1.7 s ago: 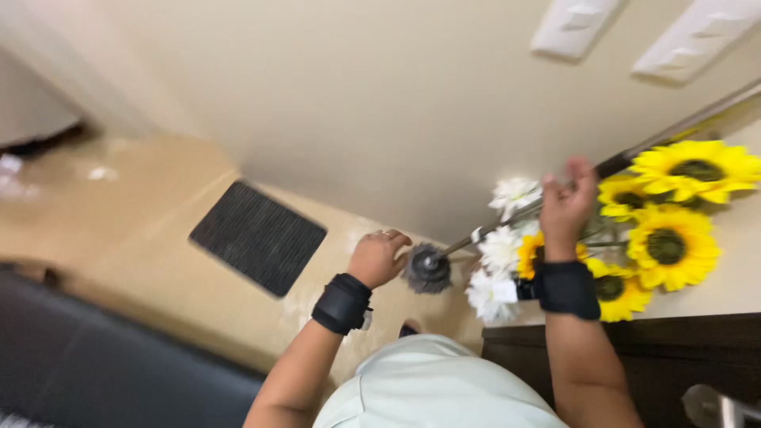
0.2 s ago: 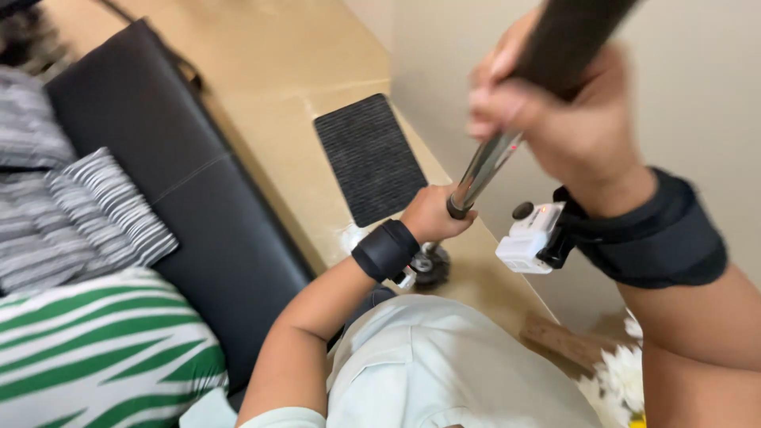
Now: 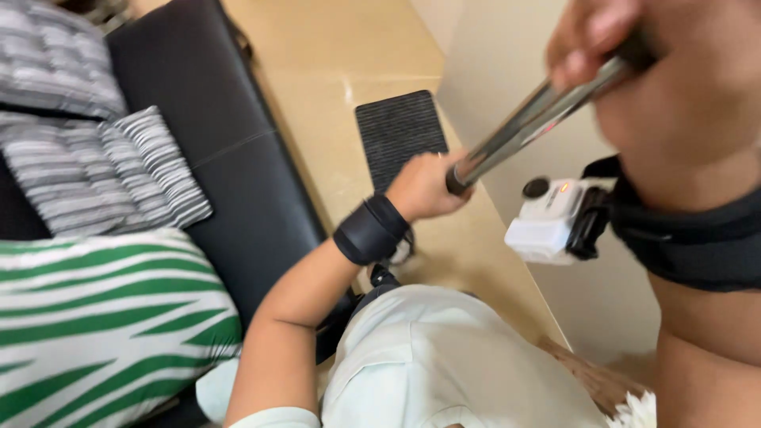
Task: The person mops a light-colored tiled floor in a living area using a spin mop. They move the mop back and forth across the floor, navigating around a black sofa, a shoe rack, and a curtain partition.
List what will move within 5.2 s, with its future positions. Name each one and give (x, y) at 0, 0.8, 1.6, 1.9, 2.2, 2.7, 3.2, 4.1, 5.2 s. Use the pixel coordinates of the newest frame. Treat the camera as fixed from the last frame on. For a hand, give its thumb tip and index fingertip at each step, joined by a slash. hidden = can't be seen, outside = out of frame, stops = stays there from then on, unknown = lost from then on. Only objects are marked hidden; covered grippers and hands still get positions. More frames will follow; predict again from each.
spin mop with gray head and metal handle: (476, 164) (306, 70) (315, 91) (320, 87) (321, 110) (337, 110) (332, 117) (337, 122) outside
left hand: (472, 191)/(475, 164) (363, 96)/(358, 82) (352, 148)/(335, 117) (367, 151)/(355, 127) (405, 173)/(378, 173) (414, 169)/(392, 174) (412, 168)/(392, 178) (396, 173)/(382, 181) (409, 25)/(405, 17)
right hand: (607, 11)/(600, 67) (325, 140)/(326, 104) (345, 190)/(338, 179) (380, 189)/(370, 183) (396, 246)/(395, 228) (416, 283)/(412, 254) (425, 282)/(415, 260) (398, 290)/(405, 266) (458, 32)/outside

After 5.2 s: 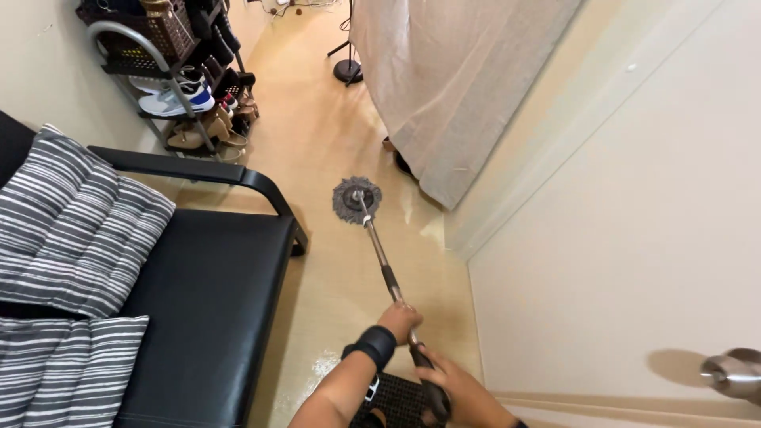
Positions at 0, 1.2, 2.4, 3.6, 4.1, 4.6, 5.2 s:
spin mop with gray head and metal handle: (389, 277) (408, 175) (428, 48) (421, 14) (404, 7) outside outside
left hand: (411, 334)/(411, 327) (435, 209)/(445, 200) (461, 88)/(460, 82) (441, 52)/(431, 53) (421, 49)/(414, 47) (382, 18)/(379, 12) (343, 11)/(343, 7)
right hand: (421, 414)/(417, 373) (467, 250)/(465, 239) (487, 60)/(481, 60) (464, 23)/(462, 20) (434, 12)/(437, 10) (389, 1)/outside outside

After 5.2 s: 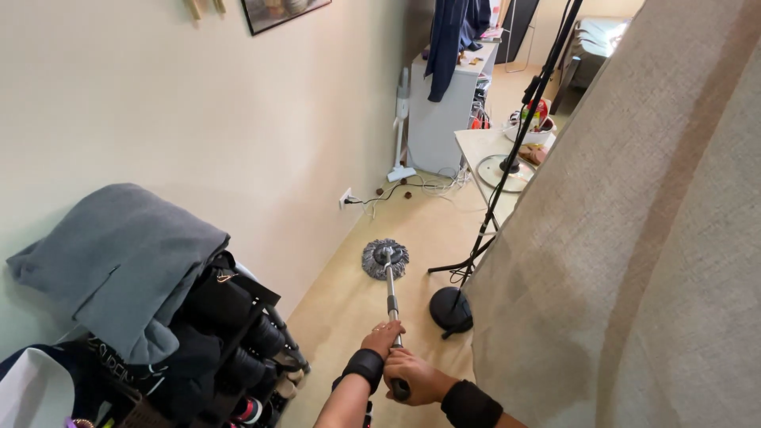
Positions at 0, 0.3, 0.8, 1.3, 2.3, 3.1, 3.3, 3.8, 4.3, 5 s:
spin mop with gray head and metal handle: (392, 303) (410, 326) outside outside (337, 280) (412, 355) (433, 415) outside outside outside
left hand: (399, 342)/(401, 333) (423, 384)/(426, 363) outside outside (349, 328)/(350, 325) (433, 416)/(433, 409) outside outside outside outside
right hand: (389, 399)/(394, 386) outside outside outside (312, 365)/(306, 364) outside outside outside outside outside

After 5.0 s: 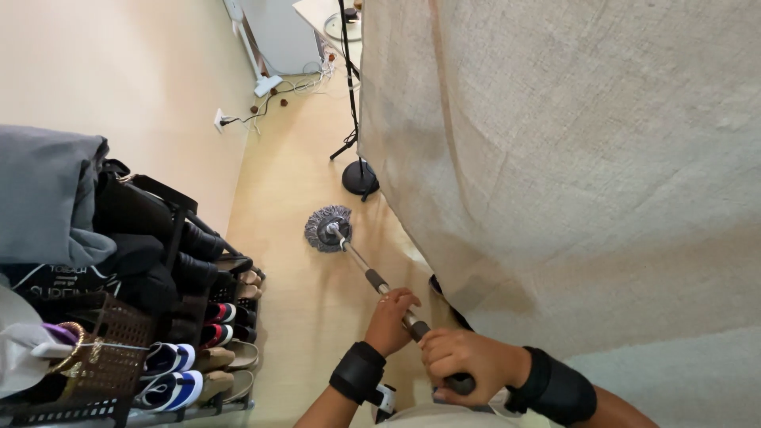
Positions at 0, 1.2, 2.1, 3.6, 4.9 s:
spin mop with gray head and metal handle: (375, 279) (429, 299) outside (451, 292) (514, 323)
left hand: (415, 325)/(414, 311) (453, 329)/(457, 317) outside (457, 321)/(465, 313) (523, 339)/(524, 336)
right hand: (439, 396)/(449, 386) (529, 410)/(546, 407) outside outside outside

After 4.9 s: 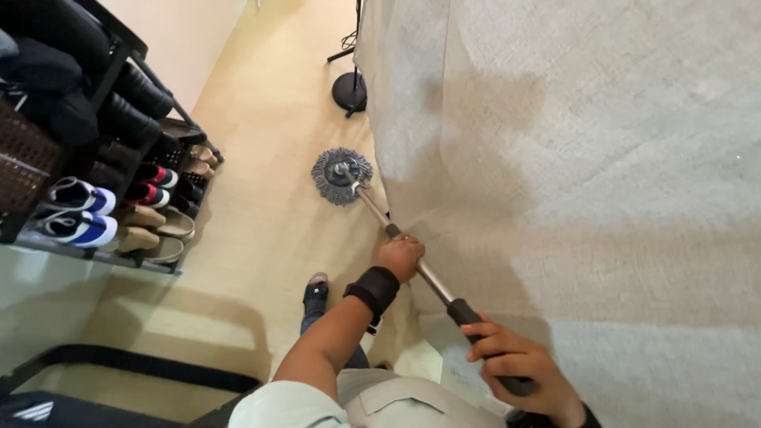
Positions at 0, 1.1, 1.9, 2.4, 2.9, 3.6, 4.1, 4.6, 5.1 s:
spin mop with gray head and metal handle: (394, 233) (314, 102) (344, 201) (350, 259) (323, 204) (242, 62) (253, 75) (296, 150) (317, 199)
left hand: (415, 261)/(417, 258) (340, 142)/(343, 135) (388, 233)/(374, 227) (402, 323)/(409, 304) (376, 282)/(376, 271) (294, 134)/(289, 128) (303, 148)/(300, 141) (349, 216)/(349, 210) (382, 270)/(377, 259)
right hand: (483, 375)/(490, 375) (358, 167)/(361, 165) (412, 329)/(418, 312) (419, 402)/(420, 401) (366, 316)/(369, 315) (259, 123)/(261, 122) (273, 139)/(276, 139) (336, 232)/(346, 230) (385, 300)/(397, 295)

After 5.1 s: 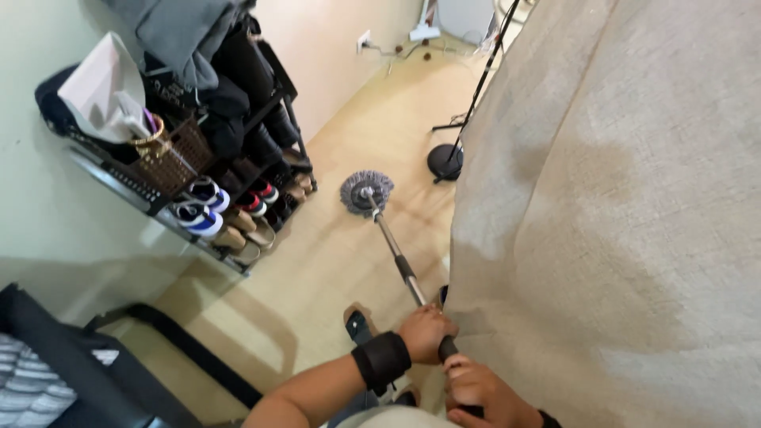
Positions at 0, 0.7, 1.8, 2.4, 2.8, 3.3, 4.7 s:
spin mop with gray head and metal handle: (403, 266) (375, 171) (370, 123) (426, 226) (415, 234) (401, 194) (387, 86)
left hand: (444, 352)/(442, 339) (412, 237)/(411, 231) (408, 192)/(413, 185) (463, 310)/(472, 301) (436, 321)/(440, 307) (415, 273)/(423, 264) (403, 154)/(403, 146)
right hand: (449, 416)/(462, 412) (403, 247)/(404, 250) (400, 170)/(401, 186) (473, 338)/(475, 344) (422, 382)/(430, 368) (403, 297)/(405, 290) (376, 143)/(382, 147)

